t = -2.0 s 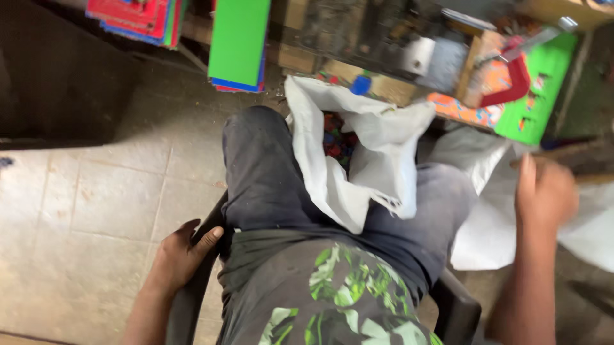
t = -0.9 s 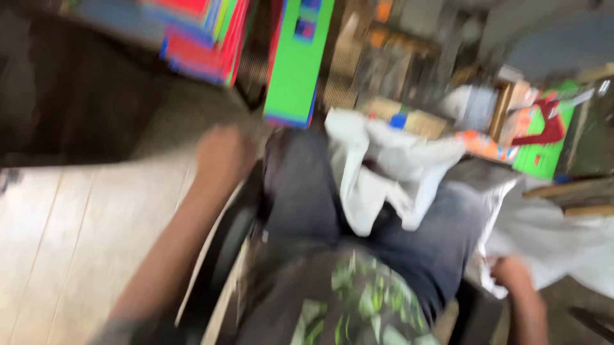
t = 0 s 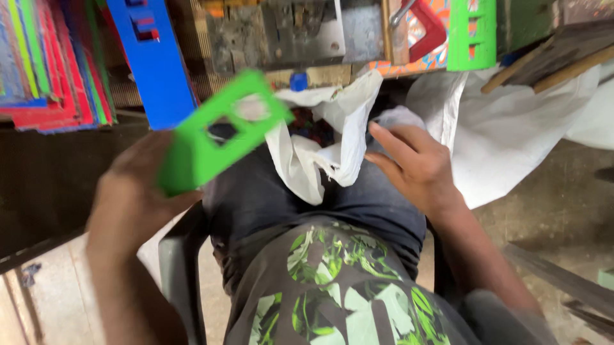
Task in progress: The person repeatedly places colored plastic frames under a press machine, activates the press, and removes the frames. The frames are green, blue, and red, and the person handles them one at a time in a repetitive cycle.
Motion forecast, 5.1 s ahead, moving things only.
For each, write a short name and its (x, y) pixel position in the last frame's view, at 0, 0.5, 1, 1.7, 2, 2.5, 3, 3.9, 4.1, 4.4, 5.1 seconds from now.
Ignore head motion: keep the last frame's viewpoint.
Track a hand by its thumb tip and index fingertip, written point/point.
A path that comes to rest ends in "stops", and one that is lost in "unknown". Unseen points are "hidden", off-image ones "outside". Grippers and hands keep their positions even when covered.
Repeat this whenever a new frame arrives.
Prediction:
green plastic frame: (223, 132) (302, 68) (309, 59) (298, 62) (299, 56) (296, 41) (298, 45) (293, 42) (289, 43) (293, 41) (302, 45)
left hand: (203, 182)/(176, 127) (280, 112)/(288, 50) (264, 103)/(245, 70) (264, 101)/(246, 67) (263, 95)/(245, 60) (262, 62)/(245, 30) (260, 56)/(242, 28) (260, 62)/(240, 27) (257, 63)/(237, 28) (258, 63)/(238, 27) (261, 62)/(242, 25)
right hand: (369, 158)/(374, 130) (358, 107)/(359, 80) (362, 96)/(368, 74) (372, 87)/(368, 75) (379, 84)/(368, 66) (379, 60)/(368, 35) (376, 57)/(368, 37) (353, 59)/(351, 36) (357, 53)/(347, 34) (369, 52)/(343, 34) (372, 50)/(349, 35)

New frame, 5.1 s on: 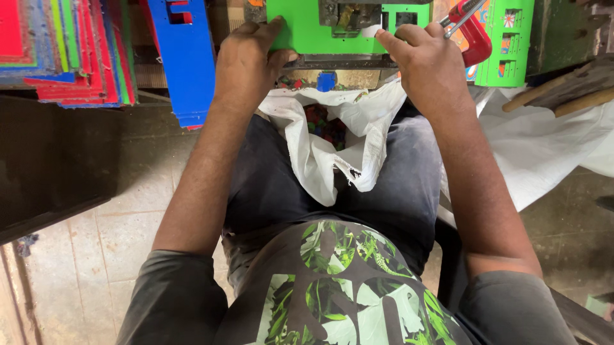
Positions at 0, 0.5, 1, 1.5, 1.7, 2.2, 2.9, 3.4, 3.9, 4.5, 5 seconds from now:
green plastic frame: (345, 40) (398, 155) (550, 74) (509, 43) stops
blue plastic frame: (185, 48) (199, 64) (197, 31) (260, 105) (310, 98) (344, 79) (348, 62) (346, 55) (347, 34) stops
left hand: (292, 57)/(278, 19) (226, 91)/(172, 67) (218, 87)/(175, 70) (229, 157)/(215, 106) (267, 138)/(269, 87) (306, 107)/(313, 63) (285, 89)/(272, 61) (289, 85)/(279, 61) (289, 49)/(280, 26) (290, 44)/(279, 22) (288, 45)/(276, 21)
right hand: (405, 53)/(383, 37) (452, 193)/(447, 168) (512, 126)/(520, 126) (520, 56)/(529, 45) (438, 103)/(450, 88) (389, 109)/(397, 87) (394, 97)/(402, 78) (401, 86)/(401, 64) (408, 51)/(408, 36) stops

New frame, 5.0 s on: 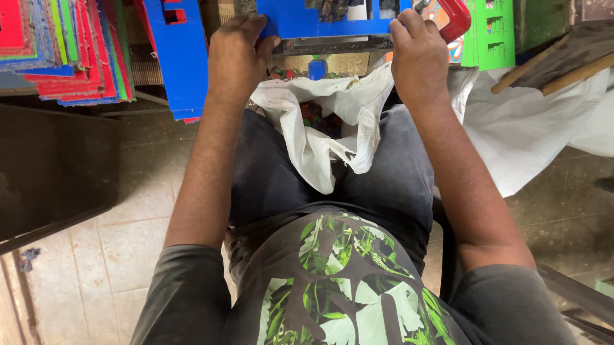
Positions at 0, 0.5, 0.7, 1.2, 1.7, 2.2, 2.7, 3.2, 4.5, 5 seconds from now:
blue plastic frame: (332, 24) (327, 27) (329, 27) (327, 30) (389, 105) (512, 64) (513, 24) (506, 33) stops
blue plastic frame: (180, 48) (180, 48) (180, 48) (180, 48) (180, 48) (190, 29) (222, 100) (341, 86) (345, 53) (343, 32)
left hand: (276, 40)/(263, 16) (279, 43)/(261, 16) (275, 38)/(261, 13) (268, 35)/(254, 15) (244, 92)/(213, 74) (213, 75)/(153, 47) (204, 160)/(176, 114) (298, 118)/(304, 70) (286, 86)/(279, 56) (283, 47)/(278, 18)
right hand: (397, 41)/(395, 28) (390, 42)/(389, 22) (391, 42)/(391, 23) (387, 47)/(390, 35) (436, 154)/(446, 134) (492, 130)/(508, 124) (505, 37)/(519, 20) (384, 113)/(388, 86) (390, 86)/(397, 63) (406, 41)/(404, 27)

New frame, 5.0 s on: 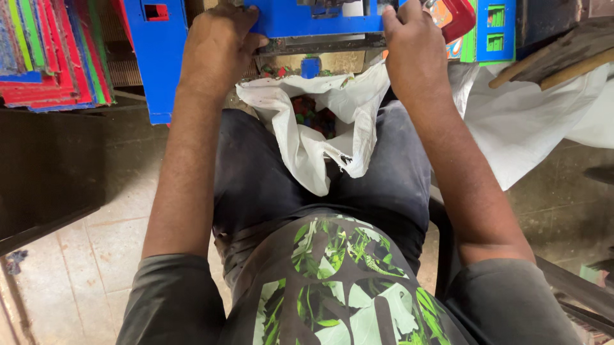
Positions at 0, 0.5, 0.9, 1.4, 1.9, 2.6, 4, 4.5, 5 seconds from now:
blue plastic frame: (324, 21) (323, 15) (323, 15) (323, 16) (323, 16) (320, 75) (501, 23) stops
blue plastic frame: (160, 48) (160, 48) (160, 48) (160, 48) (160, 48) (160, 48) (309, 92) (336, 61) (333, 53)
left hand: (261, 38)/(254, 6) (260, 34)/(250, 2) (262, 34)/(248, 0) (263, 33)/(248, 2) (262, 34)/outside (270, 111)/(262, 86) (254, 142)/(256, 81) (289, 94)/(292, 46) (264, 91)/(253, 57)
right hand: (394, 29)/(391, 14) (389, 31)/(387, 20) (387, 33)/(383, 18) (376, 35)/(373, 2) (377, 37)/outside (388, 114)/(377, 96) (384, 126)/(398, 90) (381, 91)/(388, 69) (380, 85)/(389, 64)

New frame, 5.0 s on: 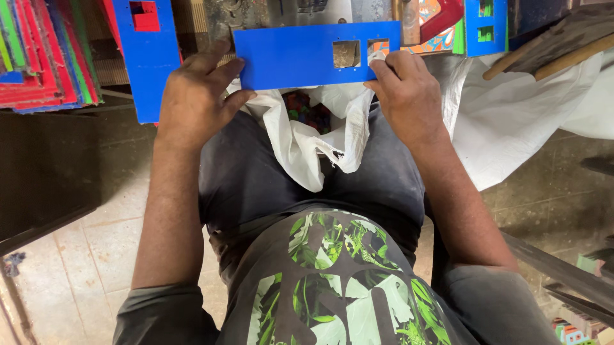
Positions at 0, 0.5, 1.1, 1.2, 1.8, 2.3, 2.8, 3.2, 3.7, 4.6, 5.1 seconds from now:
blue plastic frame: (317, 55) (318, 33) (311, 21) (310, 19) (309, 19) (311, 19) (311, 19) (309, 19) (305, 63) (492, 38) (506, 22)
blue plastic frame: (151, 50) (151, 50) (151, 50) (151, 50) (151, 50) (151, 50) (151, 50) (151, 50) (151, 50) (156, 39) (144, 83)
left hand: (250, 93)/(239, 59) (254, 70)/(245, 46) (244, 39)/(242, 16) (244, 38)/(240, 14) (248, 37)/(239, 13) (247, 36)/(239, 14) (248, 36)/(239, 16) (242, 20)/(227, 15) (236, 77)/(231, 63) (189, 87)/(131, 63) (165, 144)/(123, 134)
right hand: (366, 86)/(374, 65) (371, 63)/(374, 41) (376, 31)/(373, 12) (377, 30)/(372, 10) (380, 30)/(372, 10) (375, 32)/(372, 10) (380, 28)/(373, 9) (382, 30)/(373, 11) (372, 97)/(374, 84) (474, 90)/(496, 87) (462, 1)/(467, 2)

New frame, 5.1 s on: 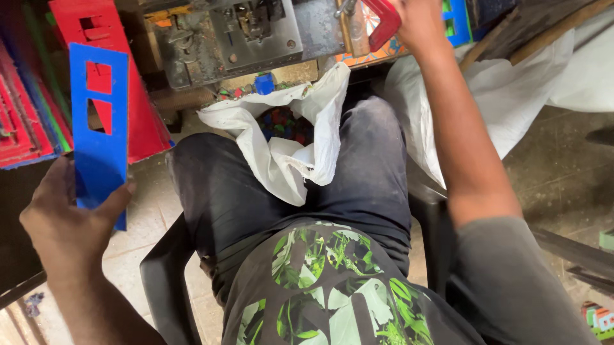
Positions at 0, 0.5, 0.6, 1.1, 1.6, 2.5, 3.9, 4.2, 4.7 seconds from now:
blue plastic frame: (455, 17) (428, 21) stops
blue plastic frame: (100, 134) (184, 145) (206, 130) (256, 90) (252, 68) (251, 46) (239, 54) (236, 55) (241, 68)
left hand: (127, 187)/(85, 184) (166, 204)/(137, 155) (189, 182)/(166, 133) (240, 127)/(229, 81) (211, 111)/(201, 89) (198, 67)/(189, 45) (201, 71)/(190, 50) (196, 67)/(177, 55) (197, 88)/(193, 90)
right hand: (405, 6)/(410, 5) (419, 12)/(418, 24) (371, 82)/(377, 71) (321, 108)/(319, 87) (321, 84)/(319, 64) (320, 48)/(314, 23) (318, 47)/(311, 36) (320, 45)/(311, 35) (315, 73)/(308, 62)

